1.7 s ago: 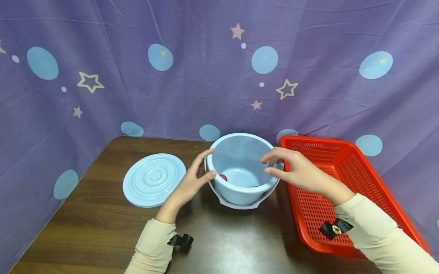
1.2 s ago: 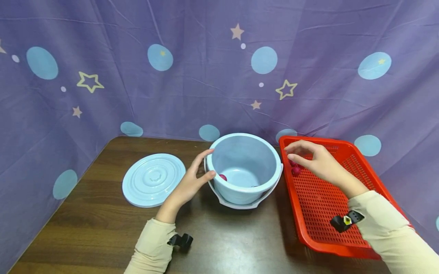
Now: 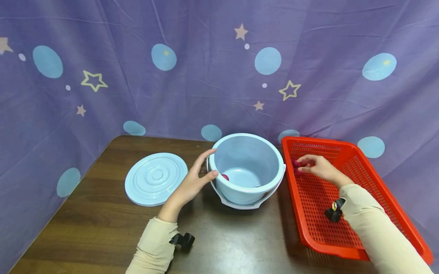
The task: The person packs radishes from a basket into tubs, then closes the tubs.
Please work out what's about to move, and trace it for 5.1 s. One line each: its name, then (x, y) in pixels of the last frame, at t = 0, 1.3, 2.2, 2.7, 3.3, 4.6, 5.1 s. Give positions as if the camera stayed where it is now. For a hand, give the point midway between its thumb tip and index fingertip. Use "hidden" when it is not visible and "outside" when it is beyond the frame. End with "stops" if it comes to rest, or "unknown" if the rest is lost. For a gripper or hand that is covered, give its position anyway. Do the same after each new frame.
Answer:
red radish: (298, 164) (302, 163) (303, 155) (291, 153) (262, 163) (233, 179) (233, 179)
right hand: (292, 166) (297, 163) (297, 154) (284, 153) (255, 166) (260, 164) (284, 152)

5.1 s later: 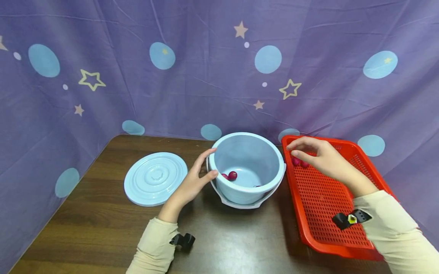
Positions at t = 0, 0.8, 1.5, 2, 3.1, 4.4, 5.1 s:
red radish: hidden hidden hidden (297, 166) (302, 160) (291, 157) (268, 166)
right hand: (284, 152) (291, 159) (286, 165) (286, 168) (295, 160) (284, 158) (262, 168)

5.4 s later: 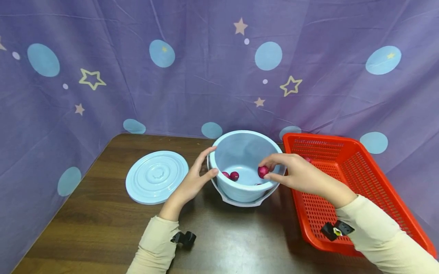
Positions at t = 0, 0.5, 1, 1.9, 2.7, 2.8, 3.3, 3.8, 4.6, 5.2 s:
red radish: (308, 160) (308, 160) (308, 160) (308, 160) (308, 160) (308, 160) (305, 161) (307, 162) (317, 155) (311, 146)
right hand: (258, 174) (257, 174) (274, 156) (298, 148) (300, 155) (301, 157) (299, 161) (300, 163) (309, 154) (305, 145)

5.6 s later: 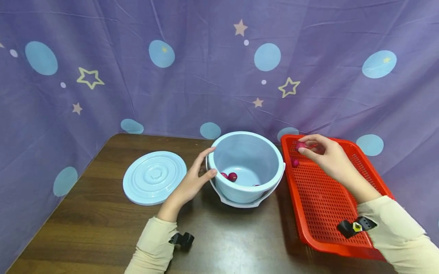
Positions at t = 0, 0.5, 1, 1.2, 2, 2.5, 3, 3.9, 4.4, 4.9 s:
red radish: (301, 146) (285, 152) (266, 161) (261, 165) (260, 165) (245, 166) stops
right hand: (294, 146) (278, 151) (260, 162) (254, 166) (253, 166) (267, 151) (283, 146) (292, 150) (293, 154) (292, 159)

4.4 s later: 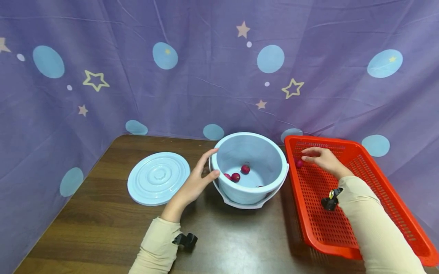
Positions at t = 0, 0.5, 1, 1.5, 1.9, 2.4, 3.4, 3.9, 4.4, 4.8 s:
red radish: (300, 163) (300, 163) (300, 163) (301, 159) (307, 152) (305, 152) (282, 155) (264, 166) (236, 181) (236, 181)
right hand: (297, 155) (296, 160) (293, 162) (295, 160) (300, 152) (298, 152) (277, 156) (258, 168) (252, 172) (262, 163)

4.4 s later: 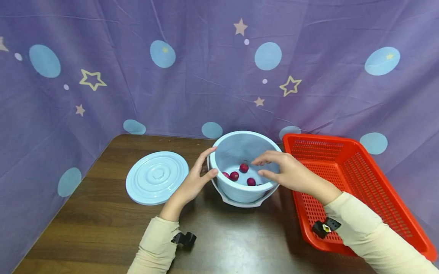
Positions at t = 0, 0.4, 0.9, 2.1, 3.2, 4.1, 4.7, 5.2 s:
red radish: (295, 160) (295, 160) (295, 160) (295, 160) (296, 161) (300, 157) (302, 153) (298, 150)
right hand: (250, 170) (260, 161) (278, 149) (290, 153) (286, 161) (292, 157) (294, 154) (289, 150)

